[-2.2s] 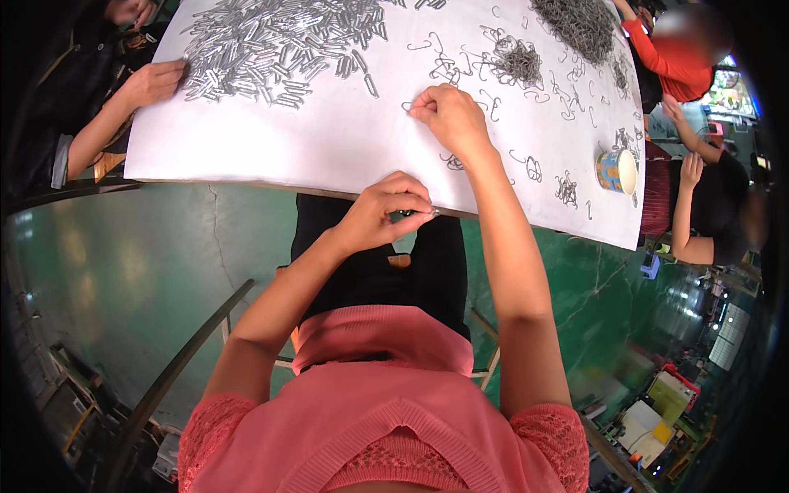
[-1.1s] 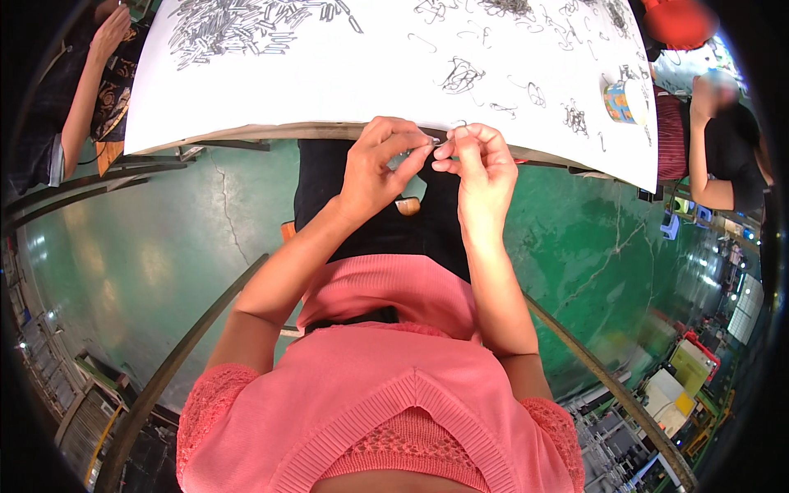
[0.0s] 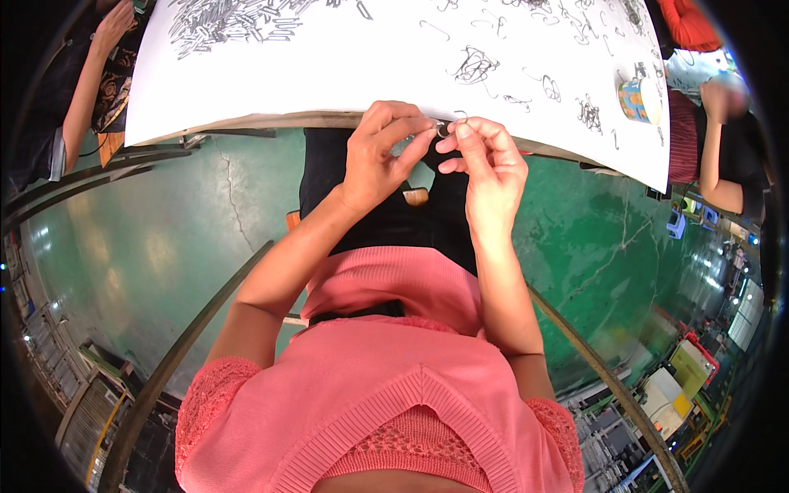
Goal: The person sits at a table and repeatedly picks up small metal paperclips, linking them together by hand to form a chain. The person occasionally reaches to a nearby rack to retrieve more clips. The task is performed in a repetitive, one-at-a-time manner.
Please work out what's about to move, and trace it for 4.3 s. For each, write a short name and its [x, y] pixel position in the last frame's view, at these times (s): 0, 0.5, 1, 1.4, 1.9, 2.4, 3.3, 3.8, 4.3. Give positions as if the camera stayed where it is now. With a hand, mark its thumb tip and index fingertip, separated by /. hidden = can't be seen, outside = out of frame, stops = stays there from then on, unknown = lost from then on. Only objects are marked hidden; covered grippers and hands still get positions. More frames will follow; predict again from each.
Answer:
chain of metal clips and hooks: [440, 128] [420, 148] [427, 157] [423, 158] [457, 113] [462, 138] [532, 166] [658, 328] [611, 442]
wire S-hook: [454, 122] [461, 135] [457, 146] [460, 127] hidden hidden hidden hidden hidden
oblong metal clip: [364, 10] [364, 10] [409, 25] [472, 109] [461, 111] [468, 135] hidden hidden hidden
wire S-hook: [434, 28] [434, 28] [434, 28] [434, 28] [434, 28] [438, 31] [571, 182] hidden hidden
left hand: [426, 136]/[427, 125] [354, 12]/[346, 9] [402, 35]/[397, 24] [461, 105]/[462, 97] [447, 121]/[450, 112] [456, 146]/[458, 133] [524, 164]/[539, 125] [556, 144]/[573, 138] [525, 117]/[551, 132]
right hand: [464, 126]/[460, 122] [465, 146]/[463, 139] [461, 156]/[462, 147] [465, 141]/[479, 130] [480, 103]/[483, 98] [444, 35]/[450, 32] [576, 188]/[580, 181] unknown

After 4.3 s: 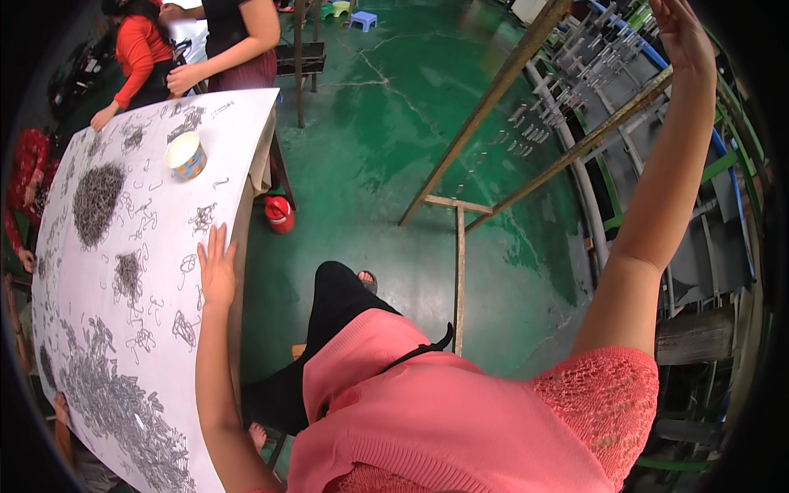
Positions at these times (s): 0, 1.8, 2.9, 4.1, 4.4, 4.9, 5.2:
chain of metal clips and hooks: [542, 105] [574, 90] hidden hidden hidden hidden hidden
chain of metal clips and hooks: hidden hidden [521, 174] [287, 234] [292, 231] [261, 284] [259, 323]
left hand: [224, 267]/[232, 242] [222, 260]/[224, 258] [222, 265]/[227, 259] [153, 310]/[136, 317] [114, 314]/[102, 316] [167, 362]/[150, 355] [197, 377]/[183, 363]

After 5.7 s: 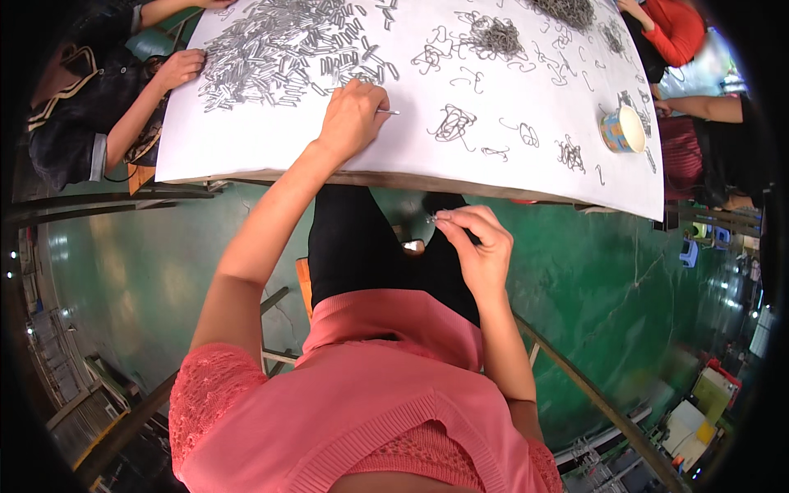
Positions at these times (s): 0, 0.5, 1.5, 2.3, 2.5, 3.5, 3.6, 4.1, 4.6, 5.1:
chain of metal clips and hooks: [433, 219] [417, 215] [419, 200] [422, 202] [423, 203] [426, 195] [426, 195] [416, 203] [410, 202] [401, 204]
oblong metal clip: [390, 112] [431, 187] [421, 199] [424, 202] [425, 203] [428, 195] [428, 196] hidden hidden hidden
wire S-hook: hidden hidden hidden [465, 70] [473, 75] [438, 197] [437, 200] [443, 198] [429, 197] [409, 195]
oblong metal clip: hidden hidden hidden hidden hidden hidden hidden hidden [345, 91] [409, 172]
left hand: [387, 113]/[385, 104] [425, 193]/[425, 187] [415, 205]/[417, 197] [418, 209]/[421, 200] [419, 209]/[420, 201] [422, 203]/[422, 192] [421, 204]/[420, 192] [371, 145]/[371, 133] [341, 100]/[346, 90] [402, 176]/[406, 170]
right hand: [442, 223]/[446, 218] [427, 214]/[431, 213] [489, 94]/[490, 95] [469, 72]/[471, 73] [471, 68]/[471, 72] [453, 182]/[447, 184] [451, 184]/[446, 185] [444, 206]/[444, 199] [432, 207]/[433, 197] [414, 202]/[418, 195]

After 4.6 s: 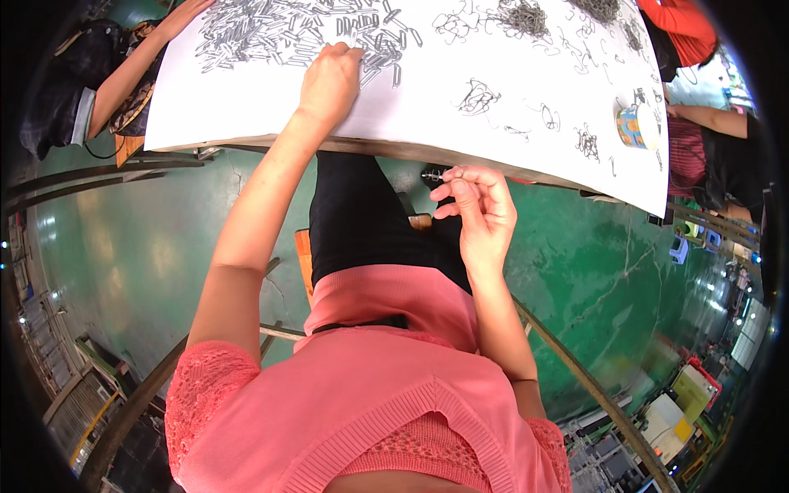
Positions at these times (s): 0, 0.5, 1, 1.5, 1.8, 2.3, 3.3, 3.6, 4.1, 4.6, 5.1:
chain of metal clips and hooks: [433, 176] [424, 178] [431, 154] [430, 168] [431, 169] [429, 172] [432, 173] [426, 171] [414, 171] [431, 150] [442, 167]
wire S-hook: [454, 173] [434, 170] hidden hidden hidden hidden hidden hidden hidden hidden hidden
oblong metal clip: [359, 54] [435, 145] [432, 154] [431, 168] [434, 169] [440, 171] hidden hidden hidden hidden hidden
wire S-hook: hidden hidden hidden hidden [470, 12] [480, 63] [456, 170] [442, 167] [429, 163] hidden hidden
oblong metal clip: hidden hidden hidden hidden hidden hidden hidden [362, 63] [434, 138] [434, 144] [445, 166]
left hand: [354, 63]/[359, 53] [428, 148]/[432, 142] [425, 166]/[426, 154] [426, 176]/[426, 168] [427, 177]/[428, 169] [432, 178]/[433, 169] [377, 92]/[376, 79] [362, 81]/[364, 68] [425, 138]/[429, 130] [422, 152]/[425, 142] [434, 174]/[438, 164]
right hand: [457, 184]/[458, 174] [439, 177]/[443, 170] [472, 114]/[472, 107] [469, 45]/[471, 42] [473, 10]/[481, 14] [484, 64]/[486, 63] [459, 176]/[458, 169] [448, 177]/[446, 169] [435, 169]/[445, 172] [433, 167]/[440, 165] [476, 34]/[483, 38]

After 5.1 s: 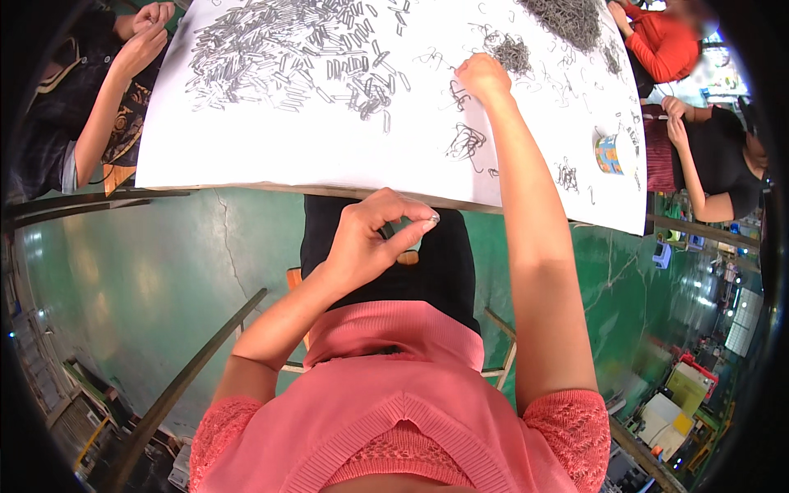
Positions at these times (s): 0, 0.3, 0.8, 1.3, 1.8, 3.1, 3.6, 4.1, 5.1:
chain of metal clips and hooks: [432, 219] [425, 217] [429, 214] [436, 214] [435, 212] [412, 222] [436, 194] [439, 213] [429, 217]
wire S-hook: [454, 71] [462, 98] [485, 97] [468, 206] [465, 202] [430, 210] hidden hidden hidden
oblong metal clip: hidden hidden hidden hidden hidden [435, 189] [439, 193] [443, 213] hidden
wire S-hook: hidden hidden hidden hidden hidden hidden [479, 107] [483, 104] [465, 205]
left hand: [424, 226]/[427, 217] [422, 224]/[425, 215] [427, 222]/[429, 212] [430, 221]/[429, 197] [417, 194]/[416, 170] [427, 192]/[430, 187] [426, 203]/[430, 194] [430, 222]/[432, 214] [402, 165]/[402, 153]
right hand: [459, 73]/[466, 75] [470, 94]/[472, 97] [492, 89]/[491, 90] [478, 190]/[476, 190] [459, 213]/[465, 211] [436, 217]/[440, 207] [483, 106]/[482, 108] [491, 100]/[489, 100] [459, 216]/[463, 214]

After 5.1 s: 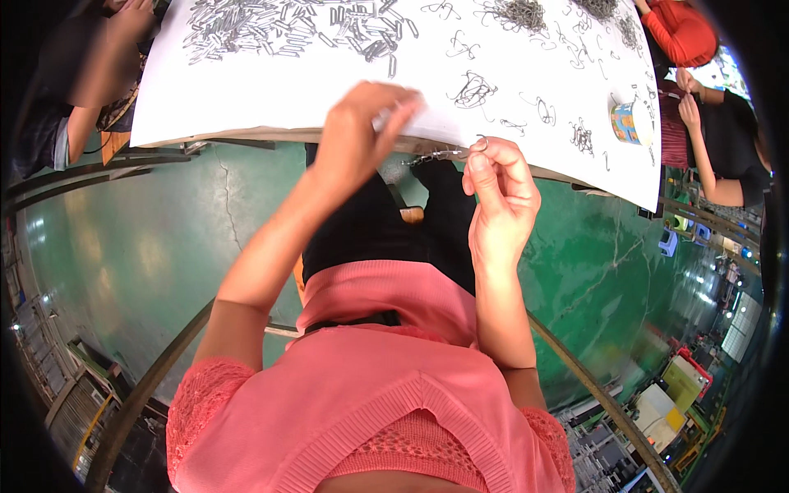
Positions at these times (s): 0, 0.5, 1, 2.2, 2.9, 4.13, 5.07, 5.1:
chain of metal clips and hooks: [435, 155] [422, 158] [414, 160] [446, 167] [444, 166] [416, 174] [448, 170] [447, 171]
wire S-hook: [476, 143] [453, 144] [438, 142] hidden hidden hidden hidden hidden
oblong metal clip: hidden [371, 51] [443, 124] [451, 165] [447, 165] hidden hidden hidden
wire S-hook: hidden hidden hidden [452, 18] [458, 173] [443, 163] hidden hidden
oblong metal clip: hidden hidden hidden hidden hidden [438, 116] [451, 170] [452, 170]
left hand: [406, 104]/[407, 92] [369, 60]/[369, 51] [428, 128]/[433, 118] [439, 176]/[442, 162] [435, 177]/[438, 162] [434, 121]/[432, 119] [439, 180]/[445, 167] [441, 181]/[445, 167]
right hand: [469, 155]/[473, 153] [453, 157]/[454, 151] [437, 152]/[446, 144] [461, 20]/[459, 19] [475, 160]/[468, 159] [446, 173]/[449, 162] [449, 7]/[444, 3] [450, 7]/[446, 5]

